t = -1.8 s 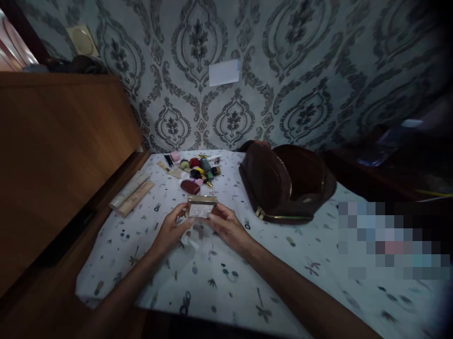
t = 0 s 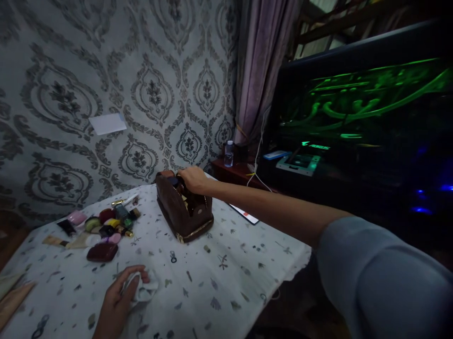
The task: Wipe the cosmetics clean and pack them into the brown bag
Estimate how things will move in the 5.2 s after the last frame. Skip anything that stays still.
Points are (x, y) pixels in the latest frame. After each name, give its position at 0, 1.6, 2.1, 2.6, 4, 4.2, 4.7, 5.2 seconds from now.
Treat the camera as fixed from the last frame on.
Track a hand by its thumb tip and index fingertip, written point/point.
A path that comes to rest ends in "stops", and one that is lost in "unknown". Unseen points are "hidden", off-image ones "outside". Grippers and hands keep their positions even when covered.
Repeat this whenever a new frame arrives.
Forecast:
left hand: (143, 274)/(144, 270) (141, 274)/(145, 272) (142, 273)/(145, 272) (144, 273)/(144, 271) (147, 266)/(146, 268) (147, 266)/(147, 268) (145, 267)/(147, 268) (145, 275)/(150, 273)
right hand: (184, 182)/(181, 179) (186, 197)/(184, 194) (202, 287)/(175, 298) unknown

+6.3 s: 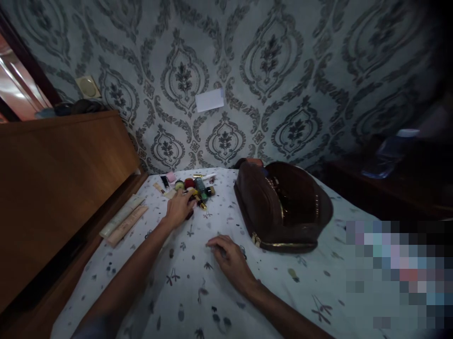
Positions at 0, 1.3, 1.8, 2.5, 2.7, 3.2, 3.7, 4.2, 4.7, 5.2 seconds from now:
white wipe: hidden hidden hidden (192, 248) (198, 252) (209, 252) (205, 253) (210, 254) (210, 257) (203, 255)
small bottle with yellow cap: hidden hidden (198, 202) (217, 252) (218, 252) (218, 255) (217, 251) (222, 250) (221, 258) (218, 256)
left hand: (193, 200)/(194, 192) (193, 194)/(197, 191) (196, 209)/(199, 199) (187, 257)/(195, 246) (194, 253)/(202, 243) (210, 245)/(211, 255) (205, 241)/(203, 252) (209, 252)/(214, 241) (211, 255)/(210, 258) (204, 246)/(205, 254)
right hand: (216, 249)/(206, 247) (217, 254)/(208, 251) (217, 248)/(213, 233) (216, 261)/(213, 244) (215, 261)/(215, 245) (215, 264)/(215, 251) (213, 262)/(215, 248) (214, 255)/(219, 251) (217, 251)/(214, 259) (210, 271)/(213, 250)

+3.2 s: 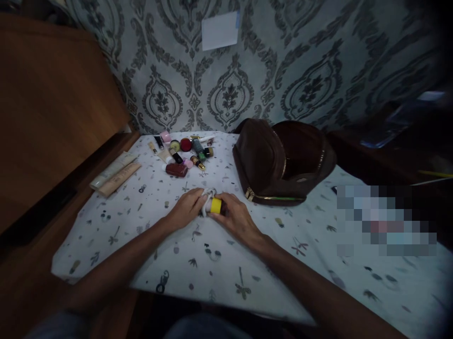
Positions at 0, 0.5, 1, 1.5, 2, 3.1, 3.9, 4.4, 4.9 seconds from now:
white wipe: (206, 201) (201, 202) (207, 202) (207, 204) (200, 202) (200, 200) (195, 197) (210, 205) (203, 205)
small bottle with yellow cap: (214, 205) (213, 201) (218, 200) (218, 205) (215, 203) (210, 205) (205, 210) (209, 215) (212, 213)
left hand: (208, 195)/(207, 204) (203, 191)/(200, 202) (206, 200)/(211, 192) (209, 202)/(206, 206) (202, 193)/(201, 203) (209, 202)/(210, 194) (202, 194)/(206, 193) (207, 201)/(218, 202) (211, 205)/(211, 207)
right hand: (210, 211)/(211, 201) (209, 209)/(211, 199) (211, 203)/(215, 201) (217, 196)/(211, 205) (207, 214)/(210, 198) (205, 213)/(211, 200) (201, 221)/(202, 204) (208, 213)/(213, 203) (204, 216)/(209, 204)

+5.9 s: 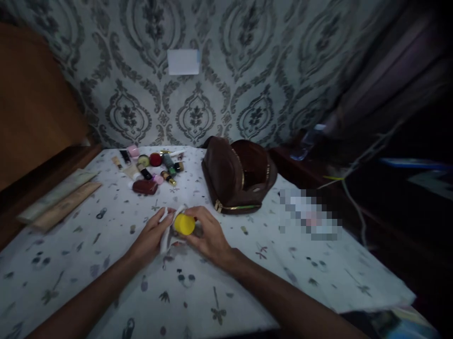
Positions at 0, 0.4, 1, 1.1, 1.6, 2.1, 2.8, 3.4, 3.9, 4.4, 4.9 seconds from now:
white wipe: (168, 232) (166, 232) (187, 222) (201, 218) (251, 211) (245, 218) stops
small bottle with yellow cap: (184, 224) (185, 223) (208, 211) (227, 201) (274, 155) (256, 178) hidden hidden hidden hidden hidden
left hand: (178, 213)/(176, 210) (176, 217)/(166, 207) (197, 218)/(192, 206) (211, 214)/(208, 204) (255, 213)/(254, 193) (247, 221)/(251, 195) (249, 222)/(251, 196) (247, 221)/(251, 195) (244, 222)/(251, 197) stops
right hand: (179, 233)/(182, 216) (181, 233)/(183, 212) (202, 222)/(206, 201) (223, 212)/(223, 192) (265, 162)/(269, 148) (254, 187)/(250, 178) (251, 192)/(244, 186) (259, 195)/(256, 193) (252, 194)/(248, 193) unknown

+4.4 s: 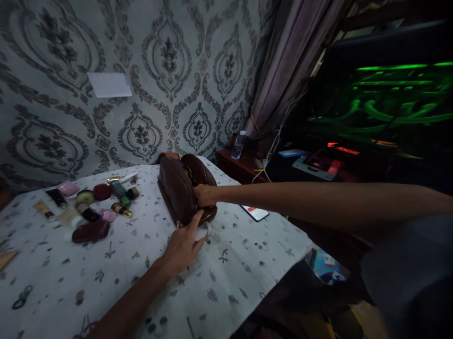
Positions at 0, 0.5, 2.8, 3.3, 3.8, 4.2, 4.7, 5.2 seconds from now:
white wipe: (201, 234) (200, 234) (201, 236) (201, 236) (152, 241) (123, 250) stops
left hand: (202, 236)/(203, 210) (202, 237)/(202, 210) (200, 238)/(202, 211) (202, 239)/(204, 210) (152, 246)/(160, 228) (118, 258)/(125, 244) stops

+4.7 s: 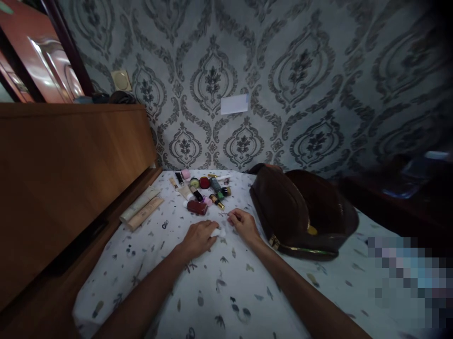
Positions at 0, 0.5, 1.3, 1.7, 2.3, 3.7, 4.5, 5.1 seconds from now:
pale pink cosmetic jar: (186, 175) (186, 175) (186, 175) (186, 175) (186, 175) (186, 175) (186, 173) (197, 184)
left hand: (214, 236)/(219, 230) (214, 235)/(220, 229) (216, 235)/(220, 230) (214, 239)/(219, 233) (215, 239)/(219, 233) (215, 239)/(220, 234) (188, 174)/(189, 169) (196, 174)/(196, 173)

